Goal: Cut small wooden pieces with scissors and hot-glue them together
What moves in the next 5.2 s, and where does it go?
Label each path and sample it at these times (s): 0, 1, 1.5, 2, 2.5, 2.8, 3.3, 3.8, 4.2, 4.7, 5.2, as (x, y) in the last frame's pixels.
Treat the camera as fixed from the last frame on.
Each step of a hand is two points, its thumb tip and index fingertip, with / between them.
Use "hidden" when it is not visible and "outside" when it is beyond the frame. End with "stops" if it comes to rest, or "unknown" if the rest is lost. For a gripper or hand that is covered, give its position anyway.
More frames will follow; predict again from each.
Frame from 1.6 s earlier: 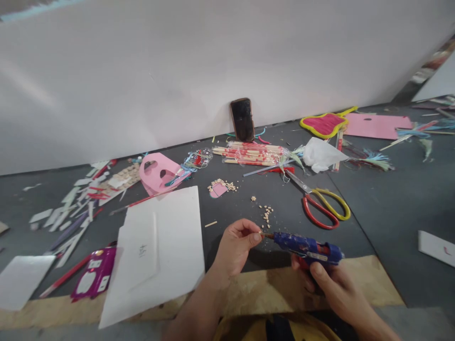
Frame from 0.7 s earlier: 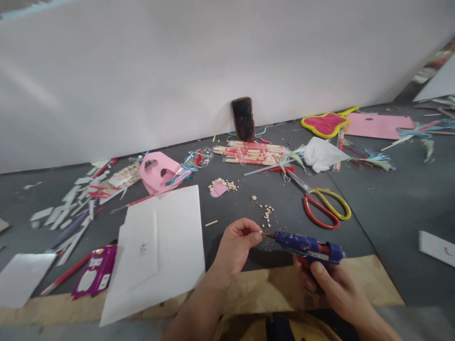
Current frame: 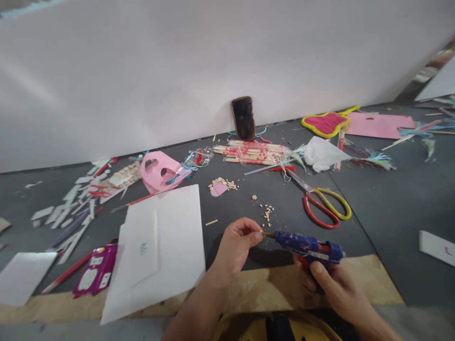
blue hot glue gun: (310, 248) (317, 256) (319, 255) (317, 255) (316, 254) (316, 255) (316, 255) (315, 254) (315, 254) (327, 251) (348, 215)
small wooden piece: (262, 233) (265, 237) (264, 237) (263, 235) (263, 235) (263, 235) (263, 235) (264, 236) (265, 236) (264, 236) (259, 242)
left hand: (265, 234)/(258, 231) (268, 240)/(260, 235) (265, 238)/(258, 234) (266, 237)/(259, 234) (266, 238)/(259, 234) (265, 238)/(258, 234) (265, 237)/(257, 234) (267, 238)/(259, 234) (267, 238)/(259, 234) (266, 236)/(258, 233) (259, 241)/(253, 239)
right hand: (311, 258)/(299, 265) (316, 266)/(300, 274) (318, 267)/(303, 272) (315, 265)/(302, 271) (314, 265)/(302, 272) (314, 265)/(302, 273) (315, 265)/(305, 274) (315, 266)/(304, 276) (314, 265)/(303, 276) (329, 261)/(309, 266) (350, 227)/(353, 202)

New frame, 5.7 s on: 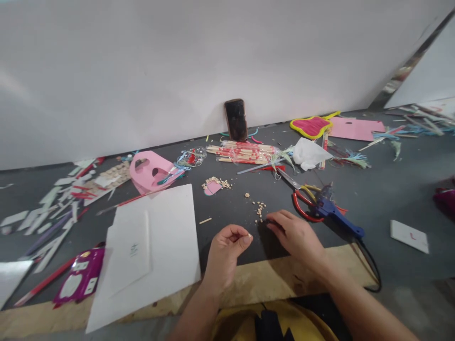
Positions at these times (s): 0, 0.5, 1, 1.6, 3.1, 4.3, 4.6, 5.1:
small wooden piece: (251, 236) (249, 236) (257, 240) (259, 244) (261, 247) (264, 231) (268, 233) (268, 233)
small wooden piece: hidden (261, 218) (260, 240) (261, 244) (263, 247) (264, 232) (269, 233) (269, 233)
left hand: (251, 235)/(246, 234) (249, 235)/(245, 235) (259, 242)/(254, 240) (261, 245)/(256, 243) (262, 246)/(264, 246) (248, 232)/(252, 227) (251, 225)/(255, 222) (262, 215)/(260, 218)
right hand: (273, 221)/(267, 219) (265, 218)/(262, 221) (265, 239)/(261, 242) (266, 244)/(261, 246) (269, 245)/(262, 247) (268, 233)/(264, 231) (308, 229)/(303, 219) (331, 219)/(337, 206)

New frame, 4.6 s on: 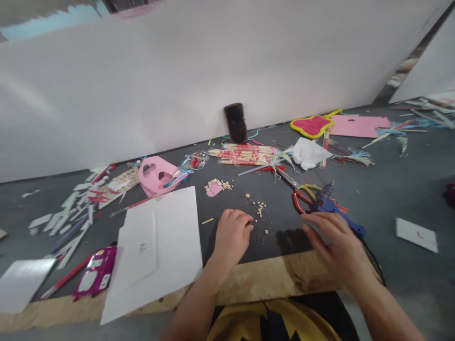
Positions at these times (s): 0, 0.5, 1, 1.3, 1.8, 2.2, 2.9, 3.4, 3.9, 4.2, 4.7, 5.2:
blue hot glue gun: (328, 206) (331, 209) (408, 222) (332, 250) (307, 252) (308, 251) (309, 253) (309, 252) (309, 253) (336, 206) (325, 204) (325, 204)
small wooden piece: hidden hidden (264, 222) (262, 226) (254, 226) (256, 228) (257, 230) (258, 230) (254, 227) (255, 227) (267, 237) (271, 244)
left hand: (251, 225)/(255, 222) (261, 215)/(260, 218) (264, 220)/(263, 226) (262, 223)/(264, 232) (254, 225)/(256, 228) (255, 226)/(257, 229) (256, 227)/(258, 231) (256, 227)/(258, 231) (255, 225)/(255, 231) (254, 225)/(255, 232) (268, 234)/(268, 243) (271, 241)/(272, 246)
right hand: (306, 227)/(301, 217) (331, 218)/(337, 204) (371, 225)/(362, 218) (323, 261)/(308, 254) (301, 269)/(289, 266) (302, 265)/(293, 268) (302, 266)/(298, 276) (303, 265)/(301, 279) (305, 267)/(299, 272) (323, 217)/(331, 202) (288, 240)/(283, 225) (277, 247)/(271, 242)

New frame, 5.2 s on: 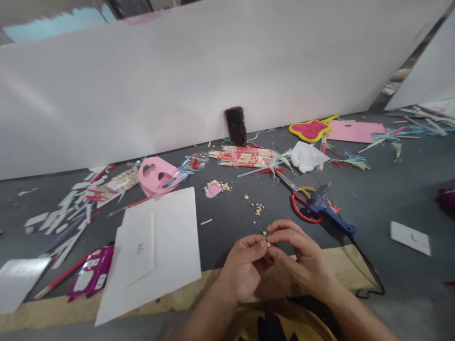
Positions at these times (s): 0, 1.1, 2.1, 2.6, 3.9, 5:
small wooden piece: (269, 244) (290, 238) (274, 237) (271, 237) hidden hidden
left hand: (269, 241)/(269, 246) (264, 234)/(269, 231) (273, 237)/(272, 237) (272, 238)/(271, 239) (272, 238)/(272, 242) (274, 244)/(277, 247)
right hand: (274, 248)/(269, 242) (294, 242)/(290, 239) (280, 242)/(273, 239) (277, 244)/(270, 238) (278, 242)/(271, 240) (281, 246)/(271, 244)

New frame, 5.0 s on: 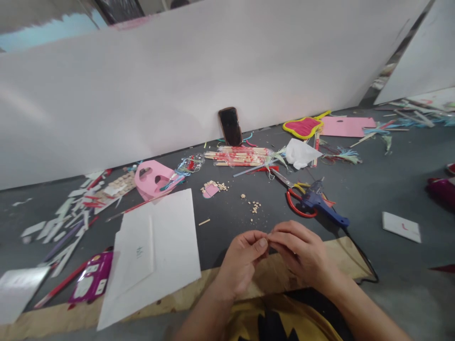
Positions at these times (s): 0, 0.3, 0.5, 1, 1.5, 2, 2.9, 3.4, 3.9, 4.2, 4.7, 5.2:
blue hot glue gun: (315, 200) (315, 200) (315, 200) (315, 200) (315, 200) (315, 200) (315, 200) (315, 200) (315, 200) (315, 200) (319, 202) (335, 200)
small wooden piece: hidden (269, 242) (269, 244) (262, 243) (263, 245) (254, 236) (245, 226) stops
small wooden piece: hidden (269, 242) (270, 244) (263, 243) hidden hidden (246, 226) stops
small wooden piece: hidden (270, 242) (271, 244) (264, 244) hidden hidden (246, 227) stops
left hand: (269, 239)/(272, 241) (270, 241)/(272, 241) (270, 243)/(273, 244) (264, 241)/(265, 247) (263, 244)/(265, 246) (267, 249)/(267, 252) (241, 229)/(245, 225) (244, 226)/(248, 226) (244, 218)/(247, 213) (249, 202)/(253, 200) (258, 200)/(259, 205) (251, 209)/(249, 211)
right hand: (276, 241)/(266, 239) (276, 243)/(266, 237) (276, 243)/(266, 240) (278, 243)/(270, 235) (274, 247)/(262, 240) (272, 248)/(261, 249) (301, 238)/(293, 230) (315, 232)/(306, 224) (382, 222)/(387, 205) (348, 222)/(346, 213) (335, 219)/(333, 209) (334, 212)/(337, 196)

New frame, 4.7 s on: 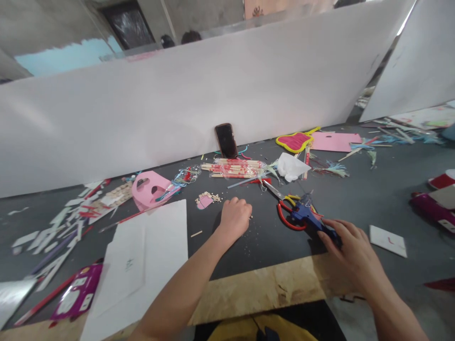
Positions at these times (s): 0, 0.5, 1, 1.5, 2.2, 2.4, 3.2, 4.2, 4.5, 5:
blue hot glue gun: (306, 214) (318, 213) (280, 249) (273, 255) (277, 255) stops
small wooden piece: hidden (239, 224) (232, 234) (227, 237) (231, 237) (232, 237) (233, 237) stops
left hand: (248, 212)/(250, 217) (239, 221)/(238, 223) (229, 233)/(228, 232) (228, 239)/(225, 236) (233, 238)/(226, 237) (233, 239)/(226, 237) (234, 239)/(227, 237) stops
right hand: (321, 231)/(320, 221) (319, 224)/(323, 208) (285, 265)/(272, 260) (276, 271)/(268, 270) (279, 271)/(272, 269) (279, 270)/(273, 270) (279, 270)/(272, 270) (279, 270)/(274, 275) (283, 267)/(270, 268) (283, 265)/(275, 277)

